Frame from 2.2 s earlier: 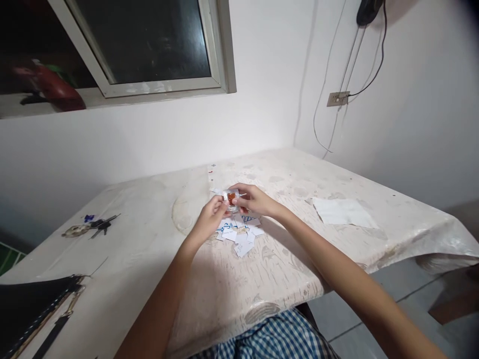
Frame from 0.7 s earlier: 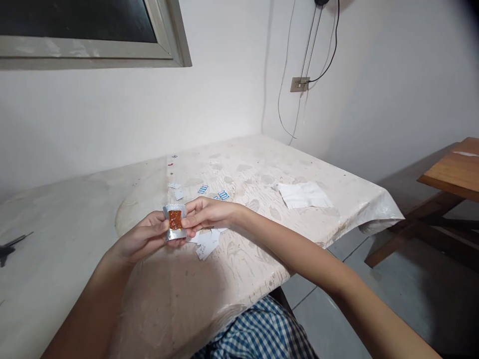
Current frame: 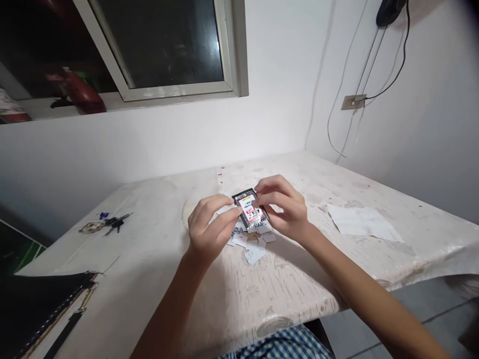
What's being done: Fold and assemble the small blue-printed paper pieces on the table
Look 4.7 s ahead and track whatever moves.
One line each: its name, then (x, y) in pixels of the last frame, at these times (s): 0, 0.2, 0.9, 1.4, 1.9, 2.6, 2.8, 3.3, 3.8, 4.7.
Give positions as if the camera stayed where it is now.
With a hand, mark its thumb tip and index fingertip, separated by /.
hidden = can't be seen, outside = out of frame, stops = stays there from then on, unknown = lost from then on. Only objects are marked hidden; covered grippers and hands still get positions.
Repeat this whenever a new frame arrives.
small black and silver sauce packet: (251, 210) (251, 220) (275, 226) (248, 195) (244, 193) (240, 192) (240, 194) (240, 194) (240, 197) (239, 200)
left hand: (233, 212)/(243, 213) (229, 218)/(238, 224) (255, 221)/(251, 233) (246, 208)/(241, 222) (244, 205)/(243, 217) (243, 204)/(240, 218) (242, 203)/(241, 215) (244, 203)/(242, 213) (243, 204)/(236, 220) (243, 212)/(234, 225)
right hand: (262, 202)/(253, 208) (269, 213)/(256, 224) (264, 219)/(265, 218) (253, 204)/(248, 212) (248, 210)/(246, 218) (245, 205)/(251, 209) (245, 205)/(253, 211) (243, 206)/(256, 211) (246, 206)/(257, 215) (250, 209)/(254, 216)

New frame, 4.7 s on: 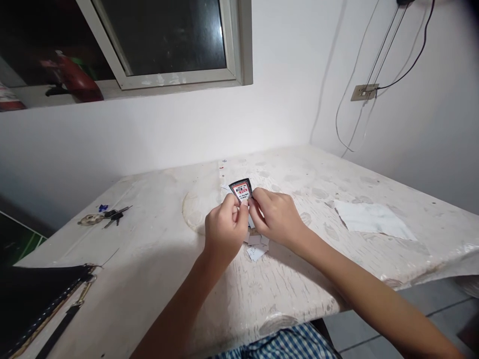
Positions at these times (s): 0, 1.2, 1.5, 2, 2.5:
small black and silver sauce packet: (242, 192) (278, 211) (280, 212) (281, 212) (278, 209)
left hand: (246, 206)/(236, 220) (274, 223)/(267, 235) (276, 225)/(271, 237) (280, 226)/(275, 237) (278, 218)/(274, 230)
right hand: (253, 202)/(258, 210) (271, 182)/(281, 198) (274, 179)/(284, 199) (274, 177)/(282, 199) (273, 171)/(278, 196)

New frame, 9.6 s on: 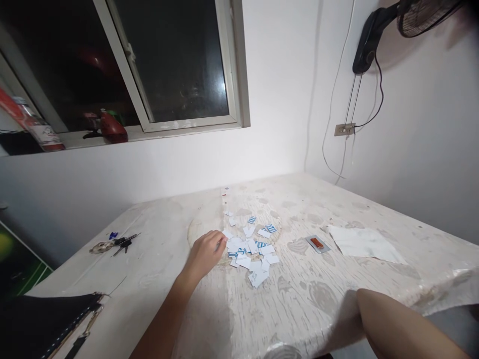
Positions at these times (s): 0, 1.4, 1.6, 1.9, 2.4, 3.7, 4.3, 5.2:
pile of blue-printed white paper pieces: (250, 251) (250, 251) (250, 251) (247, 252) (241, 247) (236, 238) (238, 244) (246, 248)
left hand: (225, 238)/(225, 246) (228, 244)/(228, 249) (228, 244)/(228, 250) (235, 255)/(234, 238) (238, 252)/(239, 244) (224, 235)/(226, 215) (242, 263)/(232, 225) (251, 263)/(246, 236)

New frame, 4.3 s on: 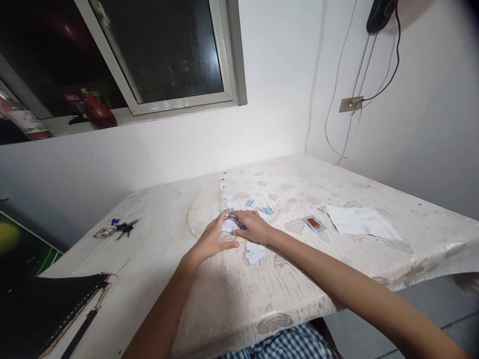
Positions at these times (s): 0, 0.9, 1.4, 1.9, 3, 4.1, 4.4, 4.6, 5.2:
pile of blue-printed white paper pieces: (234, 226) (242, 230) (242, 231) (239, 223) (246, 232) (243, 224) stops
left hand: (238, 244)/(228, 209) (247, 243)/(242, 219) (243, 235)/(244, 234) (220, 215)/(226, 206) (245, 245)/(238, 209) (232, 215)/(236, 204) (235, 207)/(228, 186) (242, 239)/(236, 205) (234, 233)/(244, 218)
right hand: (234, 232)/(230, 215) (251, 246)/(241, 217) (253, 231)/(245, 233) (257, 206)/(246, 204) (257, 250)/(245, 215) (254, 212)/(248, 206) (253, 206)/(248, 193) (259, 244)/(251, 210) (264, 237)/(254, 231)

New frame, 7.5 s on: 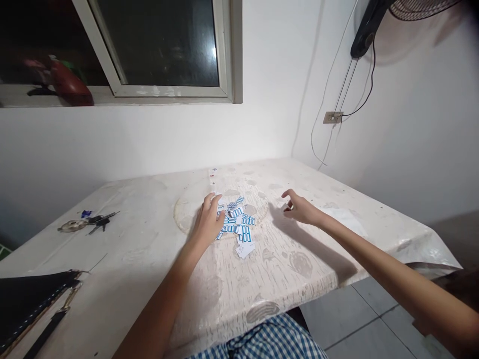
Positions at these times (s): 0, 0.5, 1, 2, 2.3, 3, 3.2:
small black and silver sauce packet: hidden (222, 208) (229, 207) (237, 201) stops
left hand: (223, 210)/(225, 199) (229, 207)/(229, 209) (232, 204)/(225, 194) (236, 210)/(233, 204) (237, 208)/(234, 205) stops
right hand: (285, 213)/(282, 199) (230, 217)/(219, 199) (237, 209)/(234, 188) (244, 206)/(247, 183) (241, 208)/(240, 190) (240, 207)/(236, 194) (243, 205)/(235, 192)

